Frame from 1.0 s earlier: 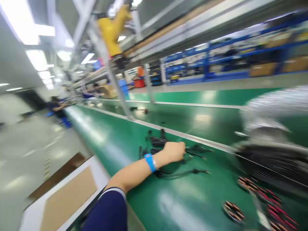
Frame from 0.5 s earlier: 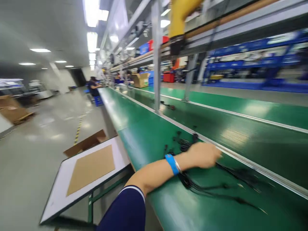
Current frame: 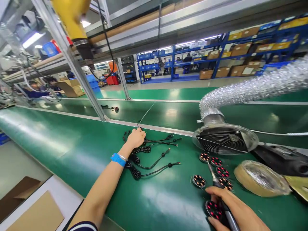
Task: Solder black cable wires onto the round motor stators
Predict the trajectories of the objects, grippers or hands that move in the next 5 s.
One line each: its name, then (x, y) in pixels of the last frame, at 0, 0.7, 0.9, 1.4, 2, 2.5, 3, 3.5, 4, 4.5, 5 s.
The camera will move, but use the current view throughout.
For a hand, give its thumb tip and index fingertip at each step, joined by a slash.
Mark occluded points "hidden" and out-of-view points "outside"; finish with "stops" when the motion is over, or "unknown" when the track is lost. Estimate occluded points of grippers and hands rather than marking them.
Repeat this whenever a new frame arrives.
soldering iron: hidden (236, 225) (237, 226) outside (243, 221) (239, 215) (244, 218) (240, 215) (288, 227) outside outside
round stator with red coils: hidden (216, 214) (218, 216) (227, 218) (222, 215) (219, 213) (222, 214) (221, 216) (222, 214) stops
bundled black cable: (135, 171) (134, 185) (132, 183) (153, 191) (155, 190) (145, 192) (145, 190) (147, 189) (147, 187) stops
thin silver solder wire: (146, 114) (188, 104) (182, 127) (187, 111) stops
left hand: (147, 139)/(146, 134) (179, 178)/(176, 177) (174, 169)/(170, 166) (208, 199)/(204, 202) (209, 190)/(204, 201) (205, 202)/(204, 212) (204, 201)/(203, 211) (207, 201)/(203, 210) (208, 199)/(201, 206) stops

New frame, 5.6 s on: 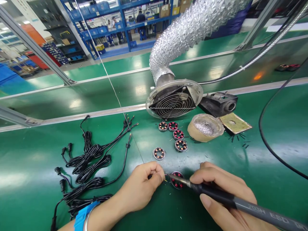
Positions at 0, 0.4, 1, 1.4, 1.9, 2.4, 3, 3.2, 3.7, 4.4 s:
soldering iron: (231, 201) (234, 202) (196, 191) (193, 197) (193, 193) (216, 198) (243, 211) stops
right hand: (200, 188)/(195, 189) (204, 190)/(199, 189) (178, 176)/(168, 173) (176, 181)/(166, 179) (179, 179)/(169, 173) (192, 182)/(180, 167) (212, 199)/(200, 195) stops

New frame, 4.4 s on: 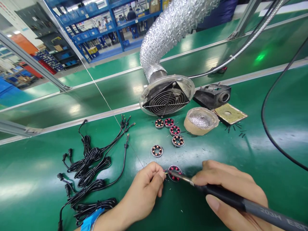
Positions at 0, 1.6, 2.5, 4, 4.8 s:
soldering iron: (236, 201) (199, 192) (197, 185) (245, 209) (252, 180)
bundled black cable: (95, 207) hidden (92, 215) (95, 213) (100, 188)
right hand: (207, 192)/(197, 189) (180, 185)/(172, 183) (178, 172)/(171, 170) (216, 199)/(202, 192) (220, 154)/(213, 143)

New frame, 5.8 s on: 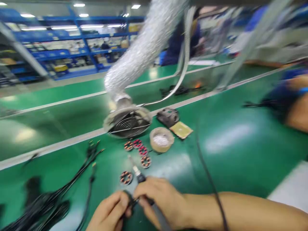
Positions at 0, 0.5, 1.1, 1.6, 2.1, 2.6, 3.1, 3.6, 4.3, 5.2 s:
soldering iron: (150, 199) (149, 199) (148, 199) (142, 205) (151, 193) (151, 192) (151, 190) (150, 192) (147, 206) (149, 200)
round stator with red coils: (138, 196) (137, 196) (136, 198) (131, 218) outside stops
round stator with copper coils: (126, 178) (126, 178) (126, 178) (126, 178) (132, 187) (135, 194) (134, 193) (134, 192) (134, 204) (135, 197)
thin silver solder wire: (31, 111) (31, 111) (31, 111) (31, 111) (31, 111) (63, 117) (71, 101) (59, 96) stops
right hand: (139, 202)/(130, 202) (143, 195)/(133, 201) (138, 195)/(129, 200) (137, 196)/(126, 203) (144, 190)/(131, 186) (143, 194)/(131, 187) (141, 192)/(131, 182) (143, 191)/(131, 184) (144, 201)/(124, 202) (142, 196)/(128, 188)

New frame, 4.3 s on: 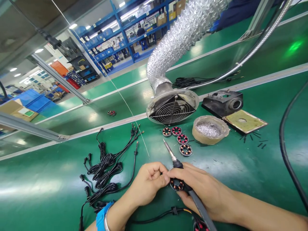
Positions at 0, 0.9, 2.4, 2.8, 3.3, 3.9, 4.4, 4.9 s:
soldering iron: (191, 190) (194, 186) (194, 187) (189, 187) (188, 185) (193, 182) (193, 183) (236, 186)
round stator with copper coils: (177, 183) (178, 177) (167, 181) (169, 178) hidden hidden hidden (183, 174)
bundled black cable: (103, 191) (103, 191) (103, 197) (103, 198) (105, 195) (108, 193) (110, 191) (111, 191)
left hand: (174, 174)/(164, 181) (173, 182)/(170, 190) (163, 171)/(169, 181) (163, 168)/(165, 181) (165, 168)/(165, 180) (168, 176)/(167, 184) (171, 170)/(167, 179) (169, 167)/(168, 175)
right hand: (186, 184)/(168, 178) (185, 180)/(171, 168) (178, 177)/(172, 178) (174, 176)/(170, 175) (174, 176)/(167, 173) (176, 170)/(169, 170) (176, 170)/(169, 171) (205, 176)/(192, 167)

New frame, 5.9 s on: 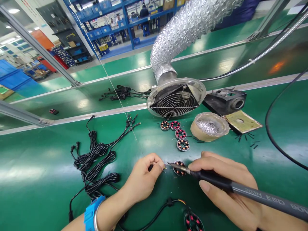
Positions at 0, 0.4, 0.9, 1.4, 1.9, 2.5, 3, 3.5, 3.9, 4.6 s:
soldering iron: (233, 187) (232, 187) (232, 191) (233, 199) (214, 185) (196, 187) (196, 179) (201, 175) (212, 178) (233, 196)
left hand: (164, 162)/(161, 170) (163, 162)/(160, 171) (163, 162)/(161, 172) (163, 162)/(161, 172) (166, 163)/(161, 173) (171, 164)/(164, 176) (170, 164)/(162, 173) stops
right hand: (201, 175)/(192, 174) (201, 176)/(193, 175) (203, 180)/(190, 178) (205, 186)/(190, 180) (189, 167)/(177, 162) (178, 170)/(166, 169) (178, 163)/(170, 161) (178, 162)/(172, 155) (187, 163)/(176, 153) (208, 186)/(195, 182)

